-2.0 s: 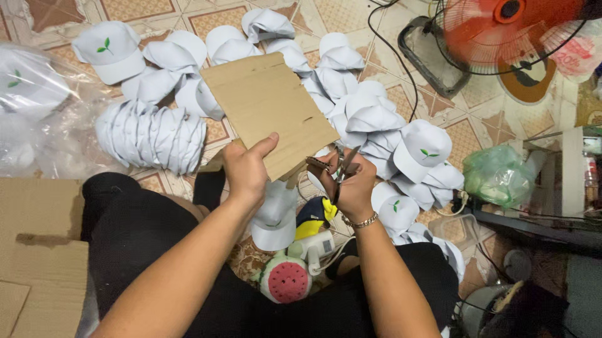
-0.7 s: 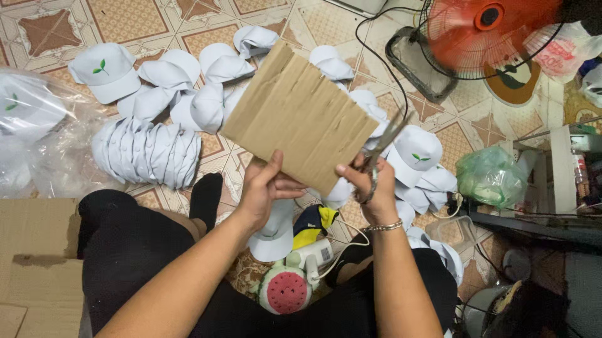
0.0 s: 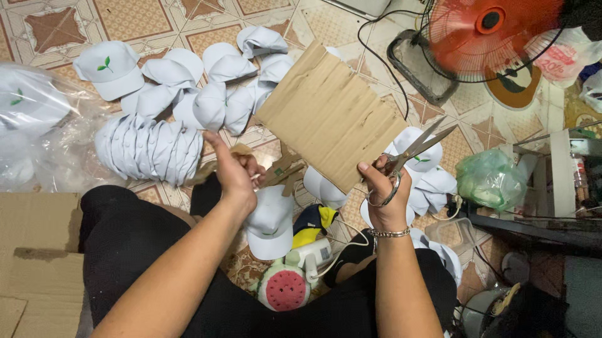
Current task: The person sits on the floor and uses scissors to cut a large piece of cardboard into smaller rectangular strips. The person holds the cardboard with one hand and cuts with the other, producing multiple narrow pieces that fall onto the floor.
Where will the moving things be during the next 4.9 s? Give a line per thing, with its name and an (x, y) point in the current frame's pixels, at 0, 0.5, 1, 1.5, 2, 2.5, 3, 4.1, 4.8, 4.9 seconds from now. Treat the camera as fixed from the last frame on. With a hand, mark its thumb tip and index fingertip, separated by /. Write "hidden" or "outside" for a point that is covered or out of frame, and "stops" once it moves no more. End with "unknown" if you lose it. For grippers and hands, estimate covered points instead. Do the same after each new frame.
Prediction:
brown cardboard sheet: (331, 116) (307, 131) (294, 137) (228, 116) (249, 125) (248, 121) (258, 126) stops
metal scissors: (403, 159) (390, 160) (371, 158) (302, 188) (307, 183) (305, 179) (303, 181) (318, 173) (312, 180) (314, 178)
left hand: (217, 136)/(247, 153) (239, 140)/(271, 147) (303, 176)/(310, 164) (269, 144)/(266, 136) (287, 159)/(285, 159) (284, 155)/(283, 155) (277, 153)/(278, 151) (296, 172)/(296, 174) (294, 172)/(295, 177) (289, 168)/(290, 169)
right hand: (363, 166)/(377, 164) (353, 173)/(364, 169) (340, 172)/(350, 166) (290, 197)/(288, 202) (298, 184)/(295, 201) (291, 185)/(292, 205) (287, 187)/(292, 202) (316, 173)/(303, 197) (299, 177)/(295, 200) (299, 176)/(297, 201)

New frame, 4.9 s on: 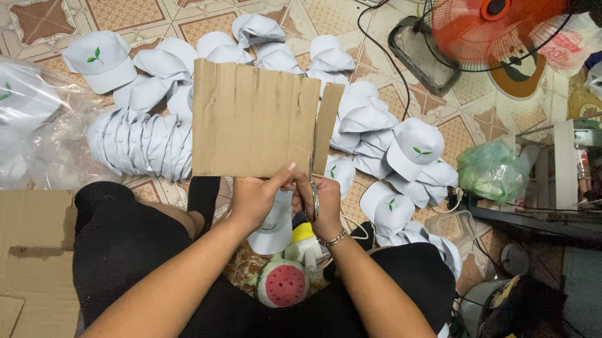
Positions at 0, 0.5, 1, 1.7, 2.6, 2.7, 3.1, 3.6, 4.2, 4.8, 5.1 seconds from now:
brown cardboard sheet: (258, 122) (221, 108) (252, 117) (259, 117) (229, 105) (215, 102) (249, 109) (274, 128) (269, 127) (214, 100) (265, 124)
metal scissors: (312, 175) (288, 189) (295, 178) (299, 178) (284, 187) (289, 189) (307, 182) (311, 180) (303, 184) (293, 201) (369, 167)
left hand: (286, 165)/(288, 166) (250, 135)/(243, 125) (273, 147)/(273, 151) (280, 150)/(278, 153) (254, 135)/(249, 134) (243, 128)/(234, 123) (275, 147)/(271, 142) (294, 164)/(292, 170) (288, 163)/(289, 174) (240, 128)/(229, 119) (270, 155)/(261, 138)
right hand: (298, 172)/(296, 198) (276, 198)/(281, 208) (285, 184)/(283, 200) (287, 182)/(285, 207) (279, 195)/(281, 214) (281, 202)/(288, 220) (317, 182)/(304, 214) (297, 176)/(291, 195) (288, 176)/(285, 195) (283, 225)/(294, 222) (331, 181)/(347, 185)

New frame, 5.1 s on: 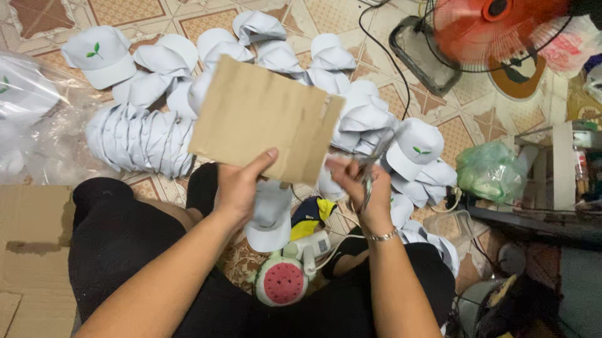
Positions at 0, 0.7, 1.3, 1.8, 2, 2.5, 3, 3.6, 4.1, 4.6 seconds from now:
brown cardboard sheet: (266, 122) (239, 107) (283, 127) (274, 128) (300, 130) (256, 108) (269, 114) (264, 113) (231, 102) (258, 102)
metal scissors: (370, 166) (372, 181) (343, 156) (351, 163) (357, 157) (337, 186) (306, 177) (303, 172) (296, 179) (310, 175)
left hand: (271, 154)/(262, 137) (268, 151)/(257, 135) (290, 155)/(284, 148) (282, 158)/(281, 148) (296, 165)/(301, 156) (269, 144)/(264, 134) (282, 153)/(278, 143) (279, 149)/(275, 140) (250, 133)/(240, 129) (270, 141)/(267, 135)
right hand: (332, 179)/(348, 184) (343, 175)/(360, 177) (310, 166)/(328, 173) (319, 172)/(332, 180) (319, 167)/(337, 172) (322, 170)/(315, 183) (293, 182)/(292, 197) (290, 178)/(292, 204) (290, 187)/(299, 209) (317, 176)/(310, 205)

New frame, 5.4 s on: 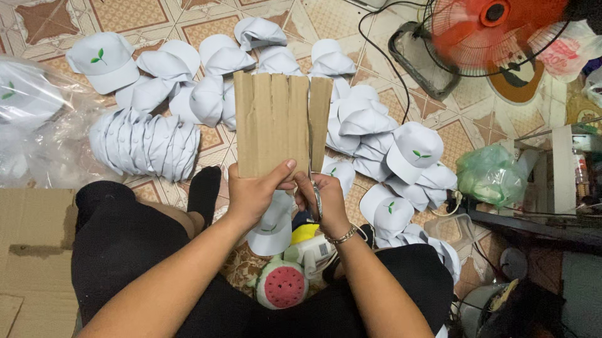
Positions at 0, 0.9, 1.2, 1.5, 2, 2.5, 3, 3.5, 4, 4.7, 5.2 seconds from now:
brown cardboard sheet: (279, 125) (284, 132) (279, 144) (238, 117) (274, 124) (273, 122) (258, 108) (270, 117) (266, 118) (268, 120) (262, 119)
metal scissors: (312, 178) (354, 156) (343, 168) (336, 158) (343, 155) (341, 161) (320, 184) (306, 178) (306, 176) (303, 179) (299, 175)
left hand: (289, 162)/(290, 157) (286, 162)/(282, 156) (277, 157)/(278, 155) (237, 136)/(236, 133) (283, 158)/(275, 149) (271, 150)/(277, 147) (260, 137)/(260, 129) (281, 153)/(276, 146) (277, 150)/(271, 142) (278, 154)/(270, 143) (272, 146)/(271, 147)
right hand: (297, 175)/(296, 195) (321, 171)/(338, 175) (316, 163)/(332, 169) (305, 164)/(321, 167) (310, 164)/(324, 170) (316, 179)/(331, 170) (310, 188)/(310, 197) (296, 185)/(295, 193) (297, 182)/(294, 192) (295, 185)/(295, 198) (287, 187)/(294, 203)

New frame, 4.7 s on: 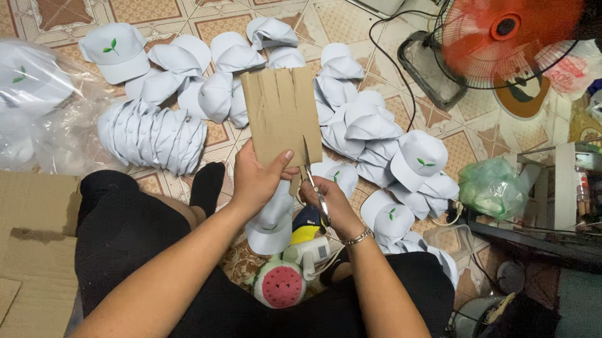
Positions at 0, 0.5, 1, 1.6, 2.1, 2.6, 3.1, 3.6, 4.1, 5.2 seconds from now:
brown cardboard sheet: (281, 117) (275, 116) (258, 111) (275, 114) (287, 127) (298, 135) (290, 133) (253, 111) (273, 128) (277, 115)
metal scissors: (311, 178) (307, 174) (304, 184) (324, 182) (320, 184) (316, 181) (310, 182) (320, 186) (374, 161) (303, 177)
left hand: (289, 151)/(281, 140) (284, 143)/(282, 144) (270, 130)/(268, 133) (286, 141)/(281, 141) (294, 155)/(288, 157) (305, 163)/(301, 167) (296, 158)/(295, 161) (259, 128)/(257, 128) (270, 137)/(274, 141) (285, 139)/(287, 140)
right hand: (303, 183)/(301, 196) (295, 185)/(300, 201) (298, 189)/(302, 209) (332, 191)/(336, 207) (325, 184)/(329, 213) (308, 180)/(307, 203) (298, 180)/(296, 199) (308, 184)/(310, 205) (343, 158)/(354, 166) (293, 183)/(292, 202)

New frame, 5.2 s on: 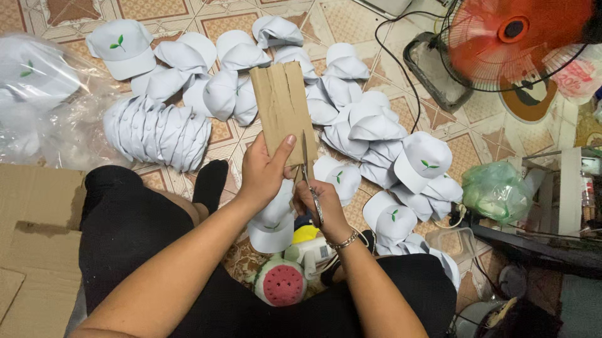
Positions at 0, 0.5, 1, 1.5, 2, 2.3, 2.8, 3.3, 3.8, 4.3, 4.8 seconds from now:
brown cardboard sheet: (284, 114) (292, 119) (296, 121) (264, 105) (302, 153) (303, 149) (247, 107) (304, 137) (272, 109) (290, 121) (297, 117)
metal scissors: (308, 177) (311, 177) (311, 178) (338, 182) (350, 179) (344, 178) (405, 164) (367, 164) (318, 186) (317, 184) (306, 183)
narrow cardboard strip: hidden hidden hidden hidden (323, 151) (314, 161) (369, 143) hidden hidden hidden hidden
left hand: (292, 137)/(293, 139) (298, 143)/(299, 144) (300, 148)/(301, 146) (270, 124)/(272, 126) (303, 162)/(308, 167) (291, 156)/(296, 157) (237, 115)/(250, 123) (310, 161)/(316, 168) (286, 134)/(286, 139) (299, 151)/(293, 160) (290, 146)/(291, 149)
right hand: (298, 182)/(296, 201) (304, 182)/(301, 208) (301, 186)/(303, 215) (318, 200)/(322, 203) (324, 170)/(342, 182) (321, 167)/(338, 179) (363, 163)/(377, 172) (325, 172)/(343, 180) (308, 191)/(312, 200) (305, 182)/(303, 198) (297, 188)/(297, 204)

